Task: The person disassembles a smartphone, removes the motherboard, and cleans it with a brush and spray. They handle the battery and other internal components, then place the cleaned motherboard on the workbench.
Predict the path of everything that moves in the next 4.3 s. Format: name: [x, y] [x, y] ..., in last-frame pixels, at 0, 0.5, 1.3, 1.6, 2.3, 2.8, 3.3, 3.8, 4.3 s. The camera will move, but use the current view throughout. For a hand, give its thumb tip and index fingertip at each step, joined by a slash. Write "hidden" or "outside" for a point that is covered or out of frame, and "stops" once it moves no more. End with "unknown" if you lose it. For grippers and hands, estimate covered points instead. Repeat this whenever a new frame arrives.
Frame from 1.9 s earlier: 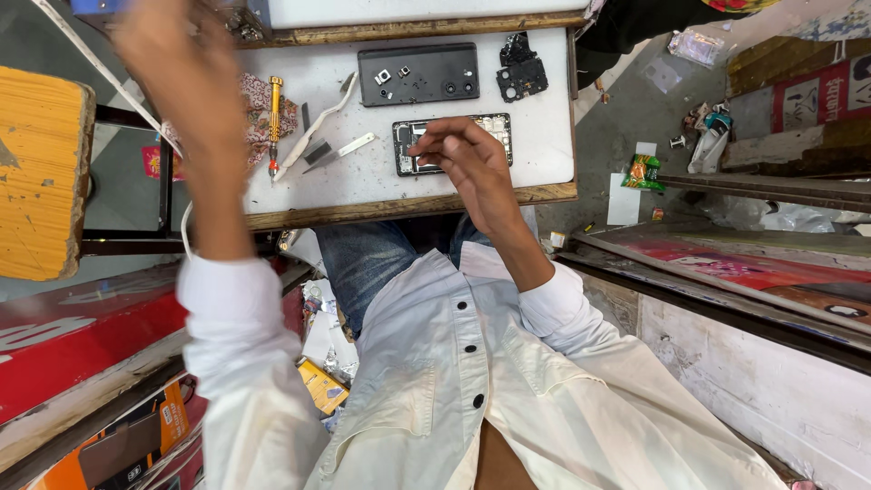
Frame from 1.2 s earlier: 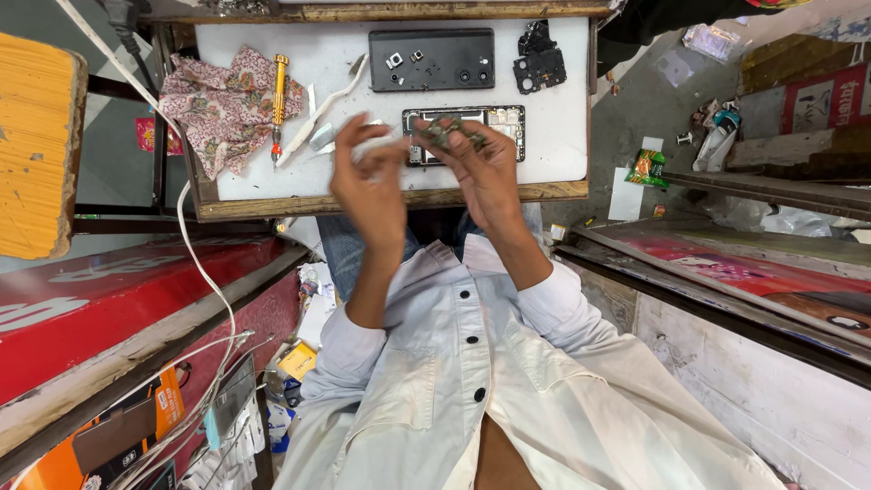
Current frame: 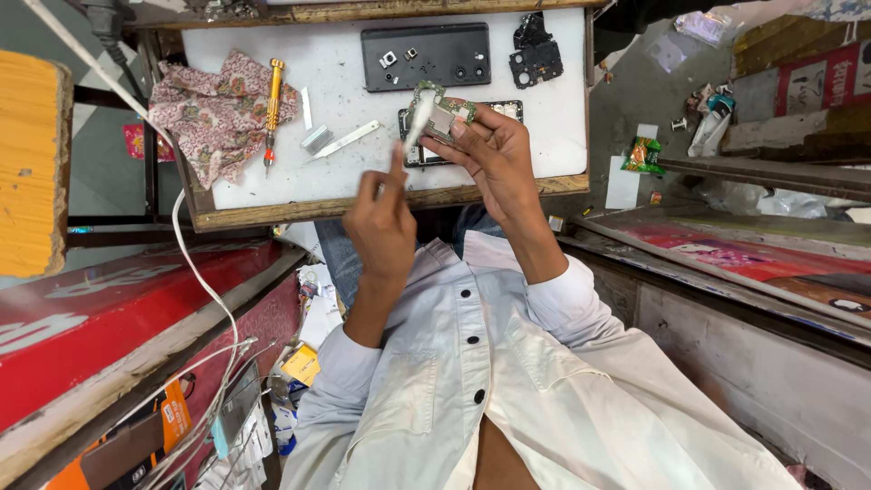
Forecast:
white toothbrush: [412, 136] [376, 120] [359, 93] [399, 135] [415, 140] [448, 143] [418, 182] [378, 135] [374, 132]
green phone motherboard: [442, 113] [420, 93] [410, 99] [420, 116] [436, 123] [440, 100] [450, 100] [451, 110] [450, 102]
left hand: [400, 188]/[404, 145] [371, 172]/[372, 123] [364, 162]/[365, 103] [389, 179]/[400, 131] [401, 184]/[415, 138] [426, 188]/[445, 138] [401, 219]/[415, 172] [370, 184]/[380, 141] [371, 173]/[369, 130]
right hand: [458, 123]/[443, 112] [436, 106]/[421, 84] [426, 106]/[412, 93] [436, 127]/[426, 108] [458, 145]/[444, 115] [476, 145]/[453, 96] [487, 106]/[456, 92] [486, 114]/[456, 100] [475, 121]/[452, 110]

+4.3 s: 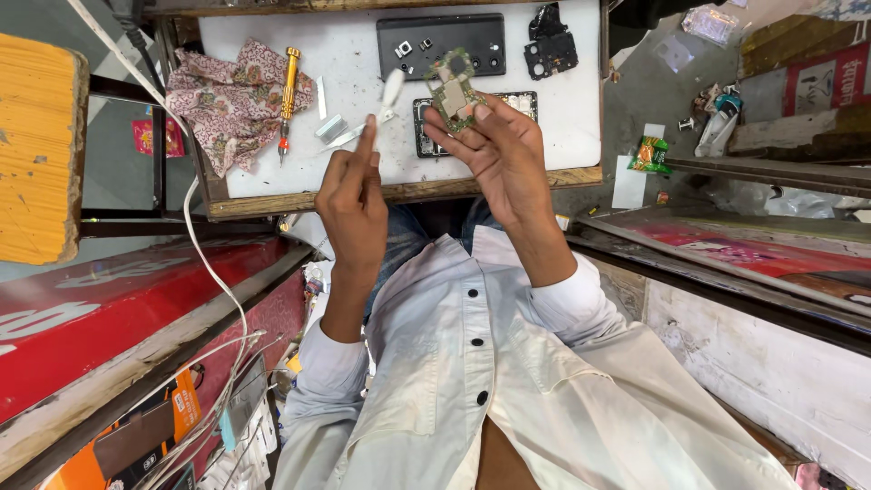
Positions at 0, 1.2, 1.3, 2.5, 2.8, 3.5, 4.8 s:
white toothbrush: [378, 120] [444, 135] [441, 153] [422, 153] [433, 170] [442, 136] [400, 145]
green phone motherboard: [455, 90] [484, 110] [494, 108] [461, 122] [496, 107] [491, 122] [469, 126]
left hand: [375, 163]/[373, 119] [426, 178]/[437, 131] [422, 190]/[435, 144] [401, 202]/[412, 153] [408, 203]/[428, 159] [413, 174]/[428, 127] [394, 185]/[392, 141]
right hand: [481, 109]/[457, 98] [480, 117]/[471, 103] [485, 115]/[478, 103] [456, 135]/[446, 125] [489, 120]/[491, 98] [478, 125]/[476, 118] [471, 132]/[468, 130]

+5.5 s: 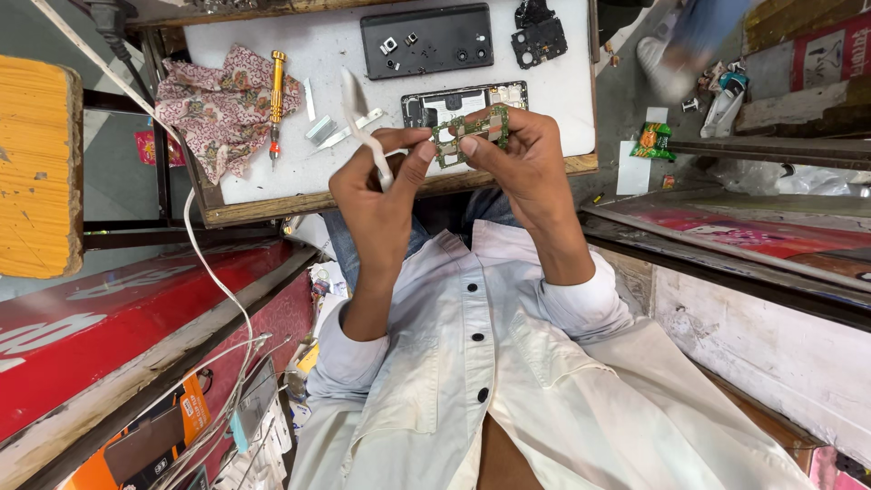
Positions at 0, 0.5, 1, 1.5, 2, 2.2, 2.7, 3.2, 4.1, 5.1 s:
white toothbrush: [365, 136] [363, 175] [374, 211] [415, 145] [448, 140] [444, 135] [423, 118] [418, 114] [452, 130] [305, 109]
green phone motherboard: [471, 135] [466, 153] [466, 164] [500, 122] [491, 109] [489, 111] [478, 117] [489, 111] [499, 107] [485, 103]
left hand: [430, 146]/[424, 135] [424, 163]/[415, 155] [419, 169]/[414, 167] [407, 184]/[392, 130] [422, 187]/[440, 141] [420, 184]/[433, 138] [407, 183]/[418, 129] [405, 179]/[419, 128] [417, 184]/[434, 134] [307, 152]/[299, 108]
right hand: [467, 141]/[463, 128] [463, 158]/[461, 145] [463, 172]/[459, 155] [497, 128]/[501, 120] [489, 120]/[485, 104] [480, 123]/[476, 105] [471, 128]/[466, 108] [481, 118]/[474, 112] [494, 109]/[484, 104] [473, 119]/[481, 127]

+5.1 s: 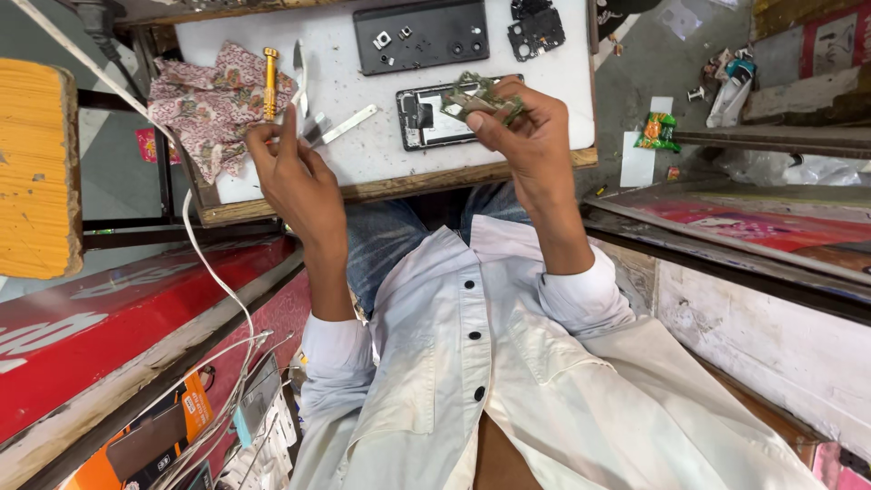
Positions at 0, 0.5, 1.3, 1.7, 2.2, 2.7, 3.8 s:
green phone motherboard: [482, 101] [535, 94] [503, 101] [474, 97] [461, 102] [429, 76] [430, 74]
small square camera module: [382, 39] [382, 39] [391, 17] [362, 16] [286, 20] [306, 25] [394, 42]
left hand: [303, 152]/[294, 108] [331, 141]/[330, 111] [401, 38]/[388, 23] [375, 33]/[369, 18] [285, 36]/[297, 24] [296, 37]/[323, 36] [405, 60]/[396, 37]
right hand: [469, 117]/[478, 126] [527, 80]/[535, 80] [492, 93]/[498, 61] [475, 102]/[479, 94] [471, 107]/[475, 77] [435, 79]/[436, 51] [432, 78]/[442, 28]

